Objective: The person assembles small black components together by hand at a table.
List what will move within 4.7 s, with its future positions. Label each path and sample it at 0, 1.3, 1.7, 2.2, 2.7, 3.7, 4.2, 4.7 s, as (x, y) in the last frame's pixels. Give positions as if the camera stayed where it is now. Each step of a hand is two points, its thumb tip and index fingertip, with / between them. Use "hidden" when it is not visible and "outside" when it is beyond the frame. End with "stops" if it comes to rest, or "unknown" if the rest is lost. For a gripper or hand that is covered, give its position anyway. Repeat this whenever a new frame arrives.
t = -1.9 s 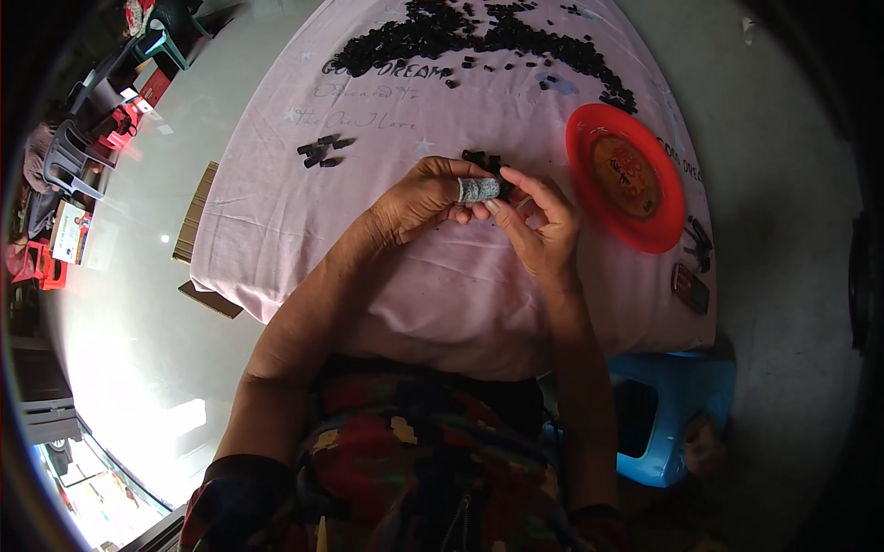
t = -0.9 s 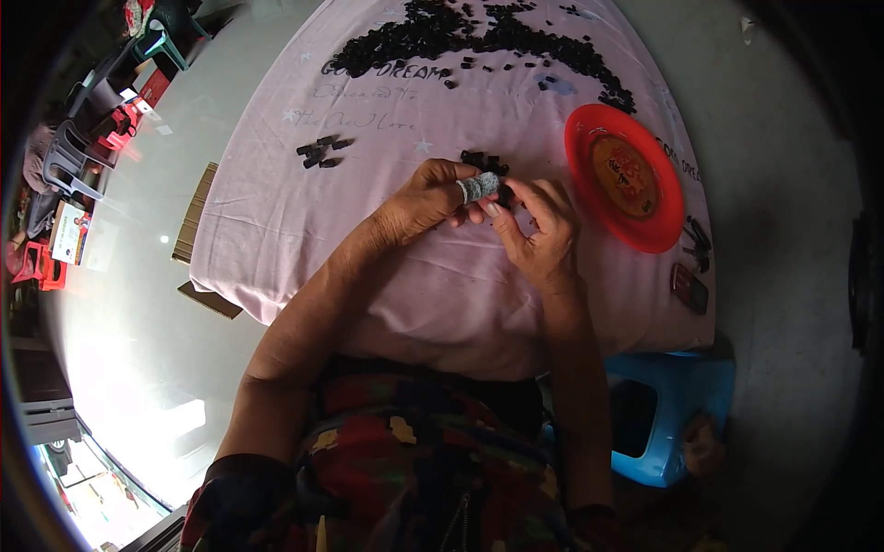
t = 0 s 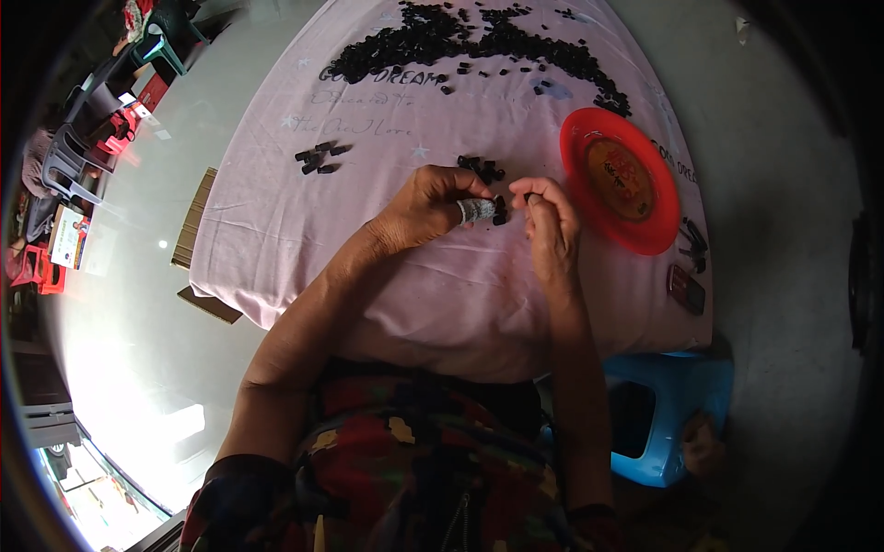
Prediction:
small black plastic cap: (528, 197) (529, 201) (527, 203) (525, 203) (528, 190) (513, 188) (506, 193) (506, 193)
right hand: (529, 192)/(517, 187) (510, 198)/(508, 193) (507, 199)/(508, 195) (505, 197)/(505, 194) (526, 191)/(514, 169) (519, 191)/(511, 173) (511, 197)/(506, 174) (510, 201)/(507, 182)

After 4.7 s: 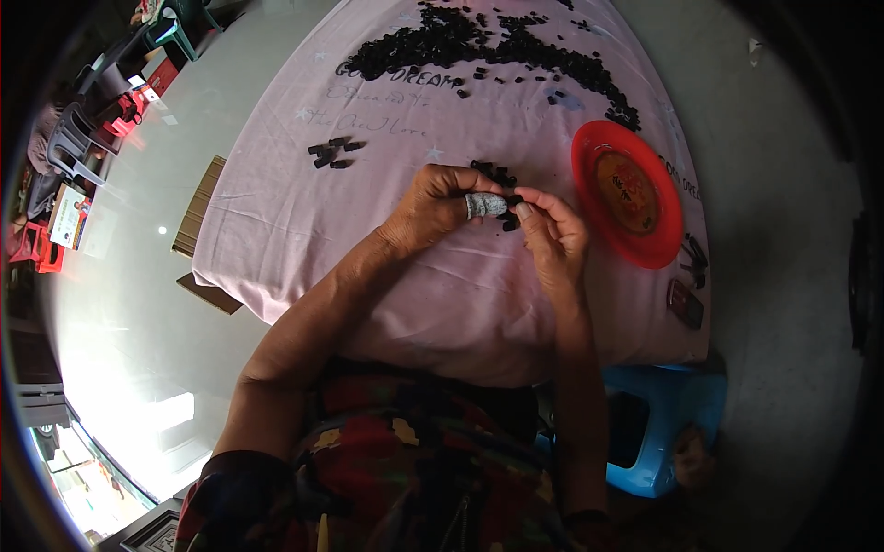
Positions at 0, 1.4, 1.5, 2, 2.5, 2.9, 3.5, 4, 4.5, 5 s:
left hand: (490, 205)/(504, 196) (494, 207)/(505, 206) (493, 210)/(505, 208) (497, 212)/(508, 218) (491, 219)/(506, 214) (487, 205)/(501, 203) (487, 202)/(501, 195) (490, 211)/(501, 211) stops
right hand: (520, 208)/(518, 189) (504, 225)/(505, 195) (504, 222)/(507, 196) (502, 222)/(503, 204) (499, 224)/(496, 185) (502, 220)/(505, 182) (511, 214)/(514, 193) (499, 221)/(503, 197) (493, 223)/(503, 204) (496, 218)/(505, 209)

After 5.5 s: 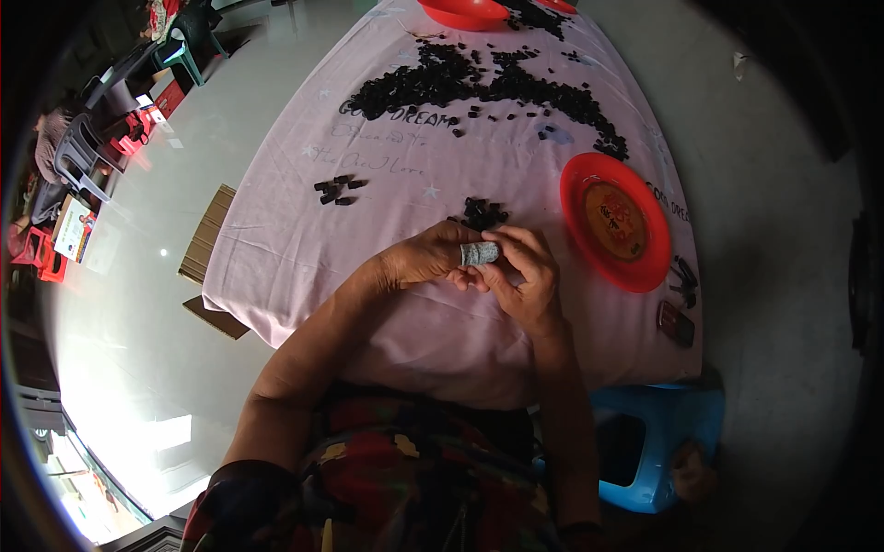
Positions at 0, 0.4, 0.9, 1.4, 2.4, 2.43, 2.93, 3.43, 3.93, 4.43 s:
left hand: (490, 250)/(498, 260) (492, 260)/(503, 257) (492, 266)/(500, 256) (476, 260)/(500, 244) (359, 193)/(372, 181) (356, 192)/(369, 180) (338, 194)/(361, 173) (346, 189)/(360, 177) (343, 191)/(359, 174) (339, 187)/(352, 174)
right hand: (489, 261)/(493, 244) (487, 260)/(486, 227) (493, 237)/(483, 222) (483, 226)/(475, 228) (570, 256)/(569, 246) (592, 266)/(591, 256) (672, 344)/(677, 332) (668, 341)/(672, 331) (665, 338)/(672, 326) (643, 313)/(650, 308)

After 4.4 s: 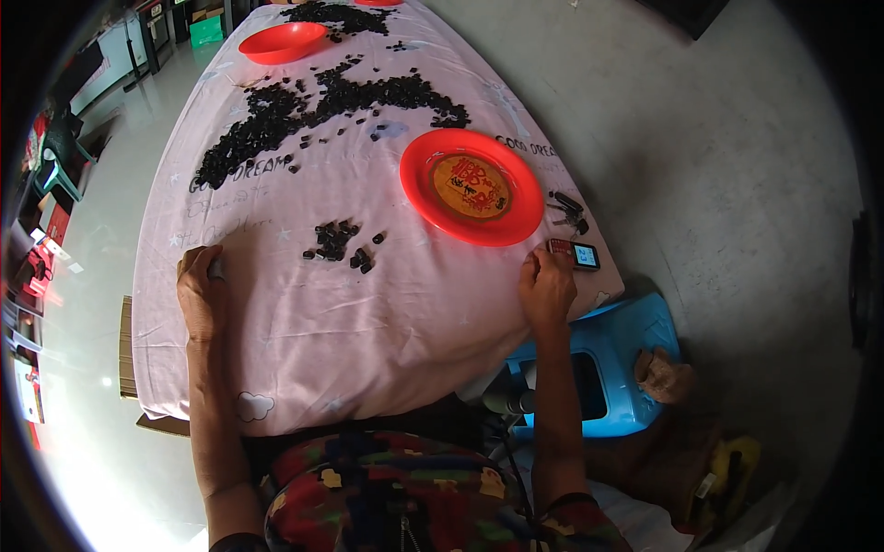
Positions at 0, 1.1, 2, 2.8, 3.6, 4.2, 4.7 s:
left hand: (210, 264)/(216, 247) (225, 263)/(212, 237) (211, 262)/(204, 244) (216, 255)/(206, 241) (332, 255)/(321, 216) (324, 266)/(324, 237) (331, 258)/(324, 234)
right hand: (535, 260)/(540, 252) (389, 223)/(389, 214) (440, 167)/(440, 156) (454, 160)/(453, 158) (436, 171)/(434, 168) (369, 225)/(361, 219) (365, 225)/(357, 219)

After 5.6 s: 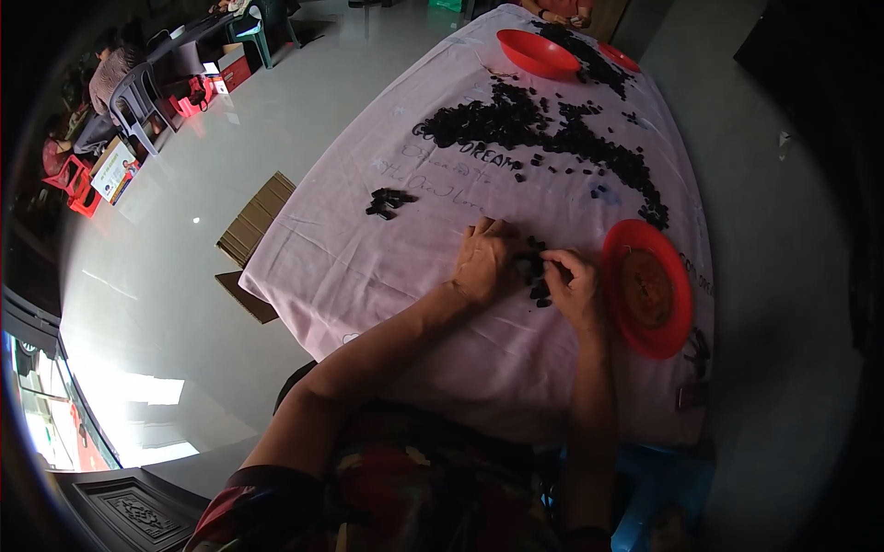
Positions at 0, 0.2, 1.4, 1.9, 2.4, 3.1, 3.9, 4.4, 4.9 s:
small black plastic component: hidden hidden (512, 258) (514, 258) (530, 253) stops
left hand: (525, 264)/(530, 248) (523, 262)/(526, 248) (505, 261)/(513, 249) (508, 255)/(513, 245) (527, 263)/(529, 252) stops

